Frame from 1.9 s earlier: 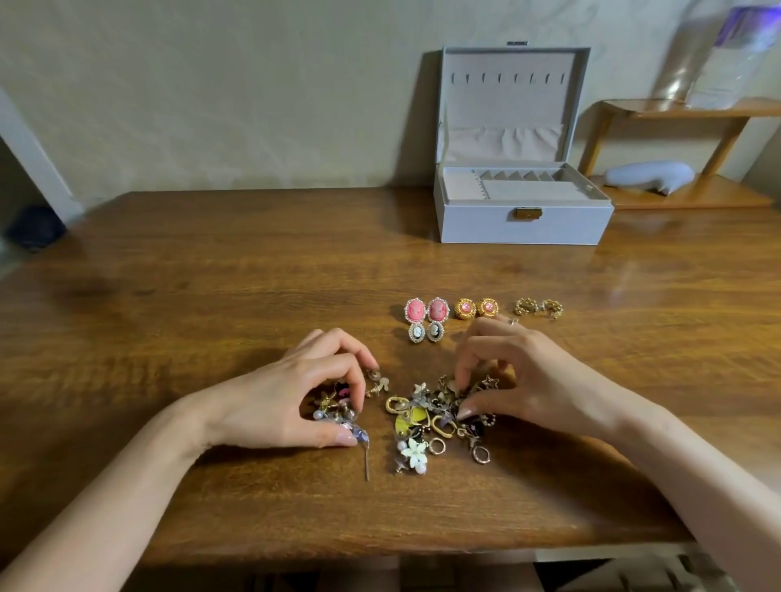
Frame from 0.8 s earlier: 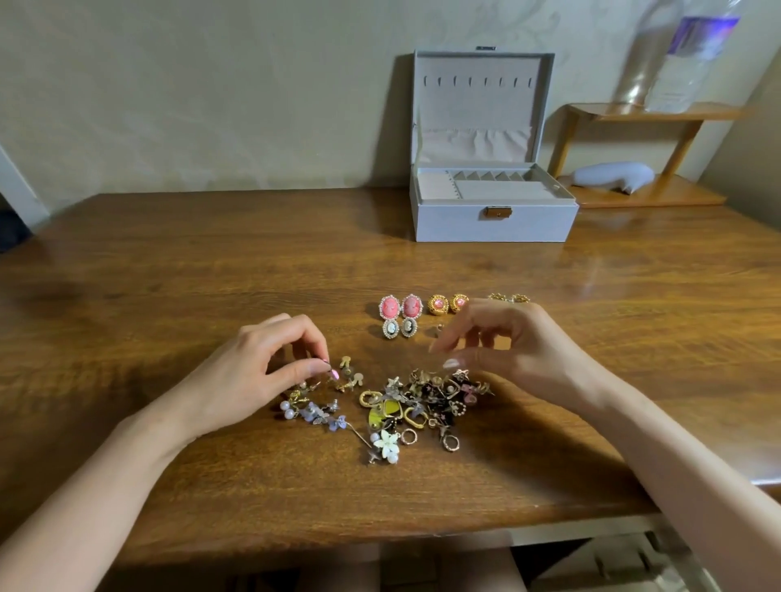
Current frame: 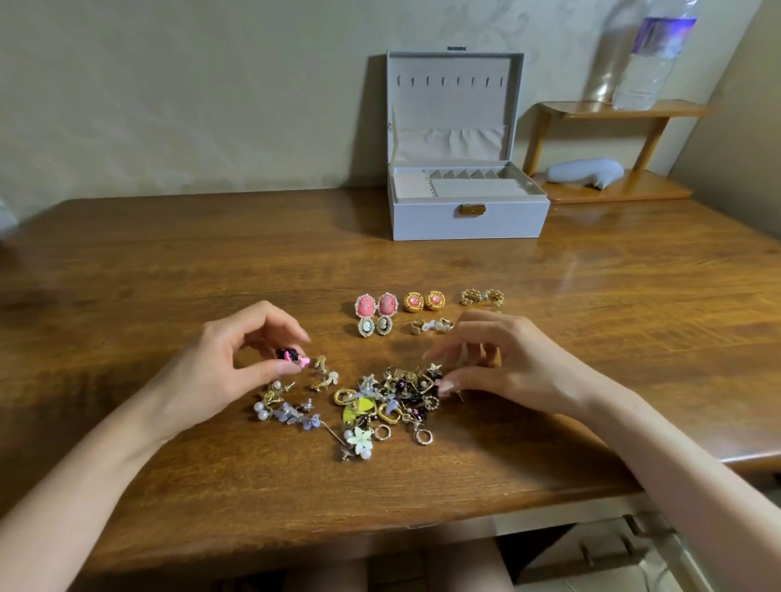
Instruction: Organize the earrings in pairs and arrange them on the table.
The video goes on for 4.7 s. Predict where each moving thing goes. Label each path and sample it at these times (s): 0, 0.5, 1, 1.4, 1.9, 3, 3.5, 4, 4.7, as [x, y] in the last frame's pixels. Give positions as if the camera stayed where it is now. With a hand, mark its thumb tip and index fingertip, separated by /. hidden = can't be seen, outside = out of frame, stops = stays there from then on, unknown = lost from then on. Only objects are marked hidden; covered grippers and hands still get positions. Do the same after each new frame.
pink and black bow earring: [293, 358] [368, 330] [399, 324] [403, 341] [402, 342] [489, 328] [485, 328] [490, 326] hidden
pink and black bow earring: [443, 390] [443, 390] [443, 390] [443, 390] [461, 348] [520, 330] [509, 324] [508, 325] hidden
small star earring: [433, 370] hidden hidden hidden [460, 369] stops
left hand: [305, 371]/[310, 345] [372, 340]/[368, 327] [410, 331]/[417, 311] [419, 330]/[428, 312] [411, 326]/[419, 316] [496, 316]/[497, 310] [487, 307]/[492, 299] [495, 324]/[493, 310] [426, 343]/[435, 334]
right hand: [437, 388]/[429, 364] [432, 382]/[428, 369] [465, 331]/[473, 330] [451, 364]/[447, 351] [456, 348]/[467, 344] [519, 338]/[513, 310] [508, 332]/[502, 307] [505, 324]/[505, 301] [471, 370]/[460, 356]

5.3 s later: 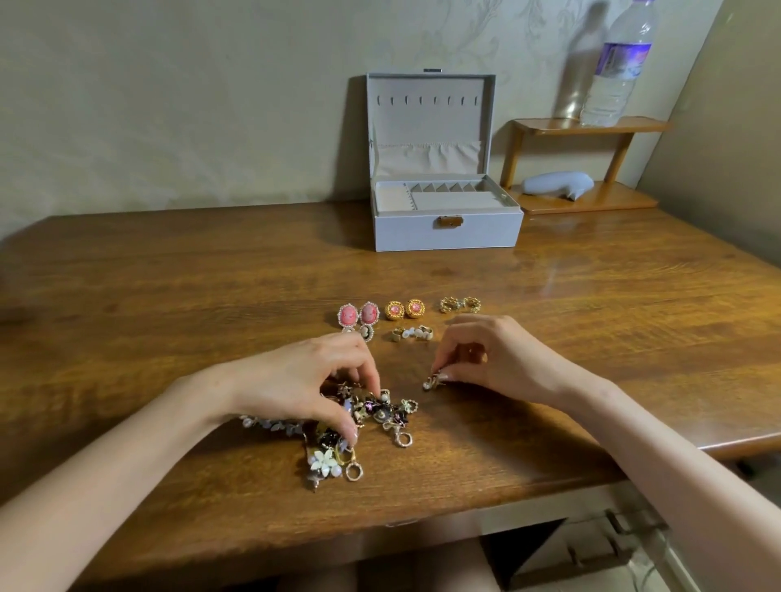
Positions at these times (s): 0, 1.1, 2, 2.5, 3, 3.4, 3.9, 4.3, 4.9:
small star earring: [386, 397] [386, 397] [386, 397] [386, 397] [386, 397] [386, 397] [339, 382] [314, 350] [297, 323]
small star earring: [438, 377] [442, 351] hidden hidden hidden hidden hidden hidden [363, 337]
yellow petal earring: [330, 422] [330, 422] [330, 422] [323, 423] [313, 416] [287, 421] stops
yellow petal earring: [343, 413] [343, 413] [343, 413] [331, 411] [317, 408] [297, 417] stops
left hand: [370, 436]/[389, 394] [278, 390]/[285, 377] [300, 408]/[305, 391] [304, 432]/[305, 422] [305, 435]/[308, 427] [306, 404]/[306, 402] [337, 383]/[343, 377] [318, 344]/[320, 338] [303, 325]/[312, 311]
right hand: [437, 375]/[435, 370] [433, 349]/[425, 345] [404, 378]/[395, 374] [413, 373]/[371, 382] [417, 382]/[382, 404] [402, 368]/[369, 379] [405, 358]/[374, 368] [384, 367]/[344, 380] [366, 343]/[347, 330]

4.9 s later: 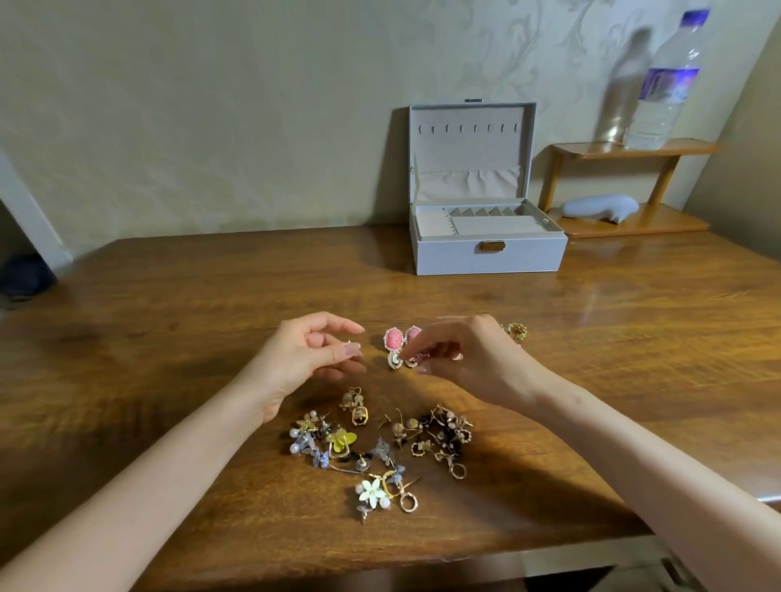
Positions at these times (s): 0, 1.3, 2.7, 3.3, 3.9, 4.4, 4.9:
small star earring: [350, 347] [353, 365] [352, 372] stops
small star earring: [411, 361] [368, 361] hidden [368, 378] stops
yellow petal earring: [337, 441] [337, 441] [337, 441] [337, 441] [337, 441] [335, 441] [326, 401]
yellow petal earring: [348, 437] [348, 437] [348, 437] [348, 437] [348, 437] [350, 424] [380, 388]
left hand: [355, 348]/[363, 335] [360, 356]/[357, 349] [355, 371]/[358, 361] [343, 422]/[343, 422] [313, 429]/[320, 430] [329, 436]/[323, 440] [317, 399]/[314, 397]
right hand: [416, 368]/[397, 354] [368, 349]/[350, 347] [368, 384]/[355, 385] [374, 397]/[365, 397] [345, 429]/[339, 419] [345, 414]/[343, 413] [363, 402]/[350, 400]

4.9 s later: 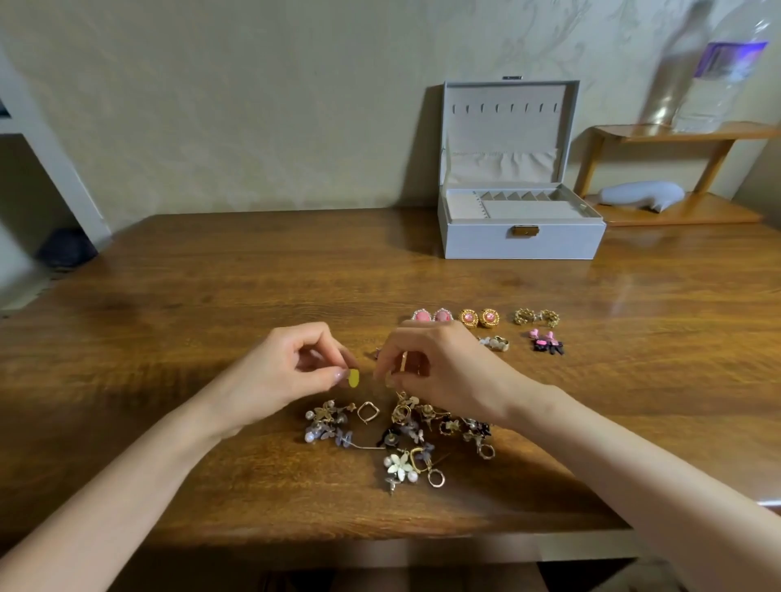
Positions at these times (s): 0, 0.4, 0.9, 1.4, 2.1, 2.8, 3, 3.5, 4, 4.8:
yellow petal earring: [354, 377] [353, 366] [390, 352] [431, 368] [436, 357] [442, 362] [447, 351] [444, 359] [426, 366] [433, 361]
yellow petal earring: [408, 367] [431, 341] [438, 339] [472, 339] [463, 363] [477, 373] [479, 372] [462, 372] [452, 366] [448, 363]
left hand: [346, 374]/[344, 372] [352, 372]/[361, 354] [393, 344]/[400, 340] [442, 353]/[450, 342] [437, 344]/[447, 337] [447, 346]/[453, 338] [447, 334]/[464, 332] [447, 356]/[449, 351] [442, 358]/[435, 351] [434, 353]/[433, 347]
right hand: [392, 379]/[379, 376] [422, 336]/[418, 332] [434, 346]/[425, 321] [468, 355]/[459, 336] [462, 361]/[449, 355] [478, 360]/[461, 351] [486, 366]/[472, 362] [464, 368]/[469, 364] [454, 358]/[453, 353] [455, 366]/[443, 349]

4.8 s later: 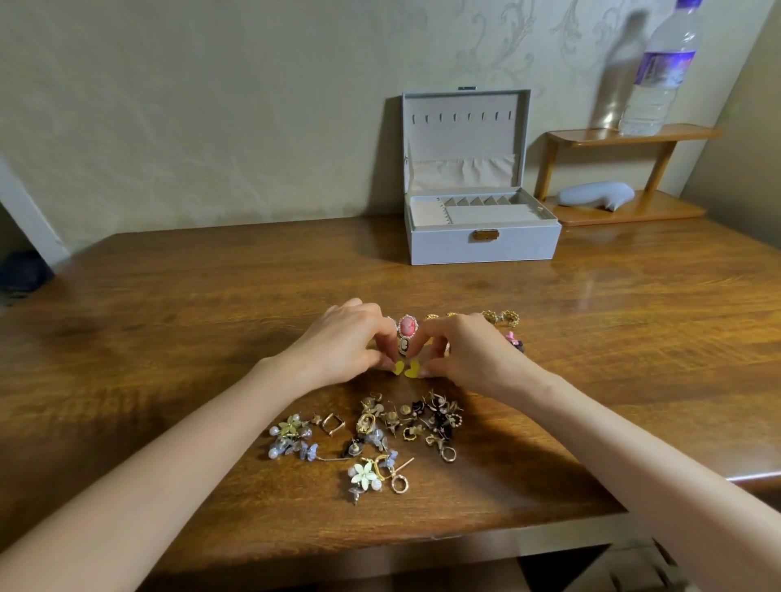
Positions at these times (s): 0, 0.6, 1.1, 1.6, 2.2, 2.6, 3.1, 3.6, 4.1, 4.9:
black flower earring with wavy gold dangle: hidden hidden hidden hidden hidden hidden [418, 406] [425, 377] [457, 373] [450, 348]
small black earring: hidden hidden hidden hidden hidden [431, 414] [431, 414] [431, 414] [442, 422] [425, 355]
left hand: [399, 359]/[399, 354] [395, 355]/[388, 344] [415, 337]/[410, 328] [442, 336]/[452, 316] [449, 341]/[450, 322] [416, 340]/[420, 326] [397, 390]/[402, 386] [399, 388]/[406, 385] [447, 421]/[443, 406] [423, 350]/[419, 349]
right hand: [420, 372]/[408, 355] [414, 365]/[413, 342] [480, 329]/[475, 314] [468, 338]/[457, 329] [500, 354]/[498, 331] [498, 340]/[494, 320] [415, 406]/[408, 394] [424, 364]/[425, 364] [458, 361]/[455, 356] [455, 347]/[451, 336]

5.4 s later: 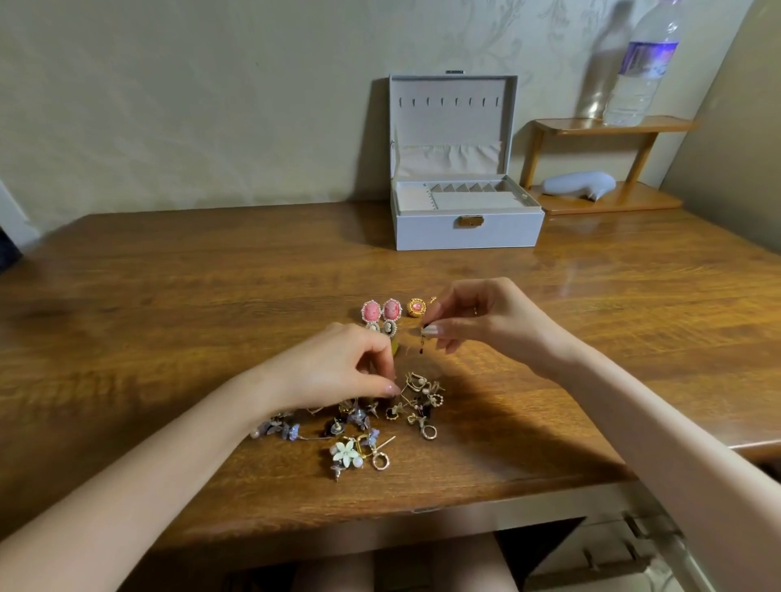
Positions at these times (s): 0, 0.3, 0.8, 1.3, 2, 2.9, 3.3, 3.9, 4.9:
black flower earring with wavy gold dangle: [423, 334] [436, 375] [444, 384] [446, 384] [411, 321] [294, 360] [303, 346] stops
black flower earring with wavy gold dangle: [425, 411] [425, 411] [425, 411] [425, 409] [379, 328] [275, 353] [288, 349] [286, 355] [282, 348]
blue flower earring with long stem: [290, 431] [290, 431] [290, 431] [290, 431] [290, 431] [290, 431] [290, 431] [290, 431] [278, 442]
left hand: [406, 389]/[398, 385] [410, 376]/[401, 376] [429, 401]/[427, 390] [443, 410]/[441, 392] [387, 317]/[391, 315] [273, 343]/[283, 333] [297, 336]/[300, 329] [303, 342]/[302, 321] [263, 409]/[270, 403]
right hand: [427, 332]/[424, 327] [436, 371]/[435, 366] [444, 381]/[440, 377] [446, 378]/[441, 373] [411, 315]/[405, 307] [297, 350]/[293, 339] [306, 338]/[299, 332] [328, 333]/[317, 328] [274, 440]/[277, 423]

